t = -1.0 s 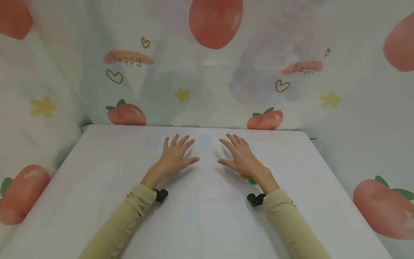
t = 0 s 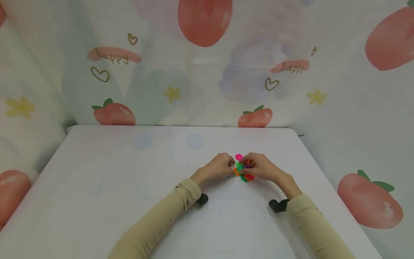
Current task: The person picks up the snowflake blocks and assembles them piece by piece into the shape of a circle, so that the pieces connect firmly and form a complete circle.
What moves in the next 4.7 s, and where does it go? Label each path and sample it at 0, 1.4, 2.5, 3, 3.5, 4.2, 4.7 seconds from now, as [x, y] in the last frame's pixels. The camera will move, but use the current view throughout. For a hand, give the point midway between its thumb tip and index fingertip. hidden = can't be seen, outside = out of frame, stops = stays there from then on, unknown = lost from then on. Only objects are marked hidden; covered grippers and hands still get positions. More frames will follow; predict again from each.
orange snowflake block: [236, 172] [194, 154] [186, 154] [186, 157] [184, 163] [179, 162] [180, 163]
teal green snowflake block: [239, 166] [206, 154] [191, 153] [191, 154] [189, 158] [182, 155] [183, 155]
left hand: [242, 169] [201, 155] [193, 156] [195, 154] [194, 156] [188, 155] [190, 157]
right hand: [248, 168] [214, 152] [199, 150] [199, 151] [202, 152] [242, 151] [242, 154]

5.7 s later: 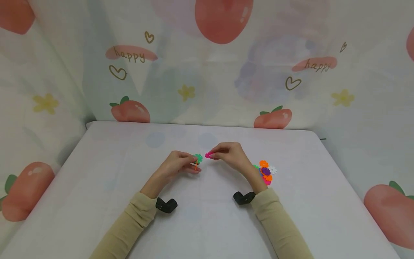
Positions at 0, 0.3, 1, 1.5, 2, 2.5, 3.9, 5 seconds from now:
orange snowflake block: [196, 167] [196, 169] [201, 174] [198, 174] [197, 174] [195, 174] [195, 177] [196, 177]
teal green snowflake block: [198, 158] [199, 161] [198, 169] [194, 168] [194, 168] [193, 168] [194, 170] [193, 171]
pink snowflake block: [209, 155] [205, 156] [199, 159] [196, 160] [196, 160] [195, 158] [197, 162] [195, 164]
light green snowflake block: [248, 174] [248, 174] [248, 174] [248, 174] [248, 174] [245, 173] [203, 155] [194, 156]
right hand: [218, 154] [213, 157] [208, 158] [226, 159] [252, 169] [253, 172] [210, 154] [217, 154]

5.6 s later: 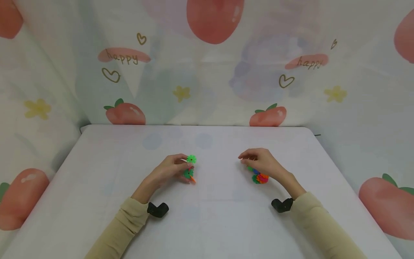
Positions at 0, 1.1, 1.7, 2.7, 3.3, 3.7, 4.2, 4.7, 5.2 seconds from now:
teal green snowflake block: [188, 173] [187, 173] [188, 173] [188, 174] [188, 174] [193, 175] [192, 181] stops
pink snowflake block: [190, 166] [190, 167] [190, 167] [190, 167] [190, 167] [192, 168] [191, 174] stops
light green snowflake block: [191, 159] [191, 160] [191, 160] [192, 160] [191, 161] [191, 160] [191, 167] [189, 169] [186, 167]
light green snowflake block: [250, 168] [235, 164] [209, 157] [197, 156] [195, 156] [193, 156] [193, 160] [191, 161] [189, 159]
right hand: [248, 160] [242, 162] [217, 156] [206, 156] [204, 157] [202, 156] [204, 159] [235, 160] [262, 163]

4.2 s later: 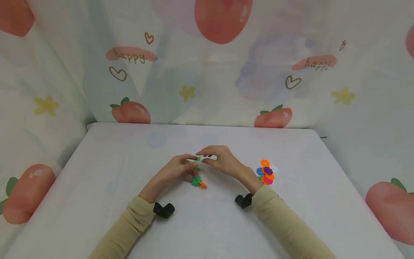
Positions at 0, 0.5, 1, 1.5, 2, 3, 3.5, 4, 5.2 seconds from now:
light green snowflake block: [197, 160] [196, 161] [194, 158] [195, 158] [195, 158] [195, 159] [196, 161] [195, 162] [189, 165]
purple snowflake block: [268, 170] [268, 170] [268, 169] [268, 169] [251, 165] [205, 153] [200, 154] [198, 156] [189, 159]
right hand: [208, 159] [240, 161] [267, 164] [274, 170] [258, 164] [213, 152] [208, 152] [205, 154] [262, 159]

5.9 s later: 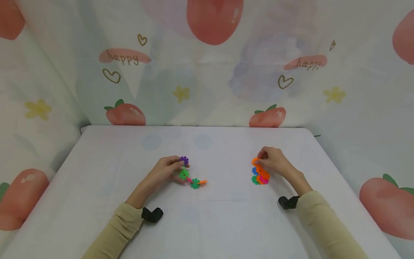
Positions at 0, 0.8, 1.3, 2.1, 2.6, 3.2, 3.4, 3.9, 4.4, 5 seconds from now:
orange snowflake block: [256, 162] [220, 157] [198, 155] [189, 158] [184, 157] stops
right hand: [265, 161] [228, 156] [207, 155] [198, 157] [207, 154] [243, 162] [254, 164] [268, 168] [264, 171] [266, 173]

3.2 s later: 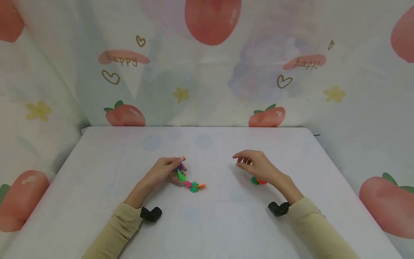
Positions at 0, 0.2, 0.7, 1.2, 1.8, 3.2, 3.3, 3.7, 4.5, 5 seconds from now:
orange snowflake block: [202, 186] [202, 187] [202, 187] [202, 187] [202, 186] [203, 187] [203, 187] [203, 188] [202, 177] [206, 178]
orange snowflake block: [260, 170] [260, 170] [260, 170] [257, 173] [255, 175] [197, 155] [194, 155] [189, 156] [182, 151] [182, 155]
right hand: [242, 162] [253, 164] [268, 168] [263, 171] [265, 173] [205, 153] [202, 154] [196, 154] [215, 155] [246, 160]

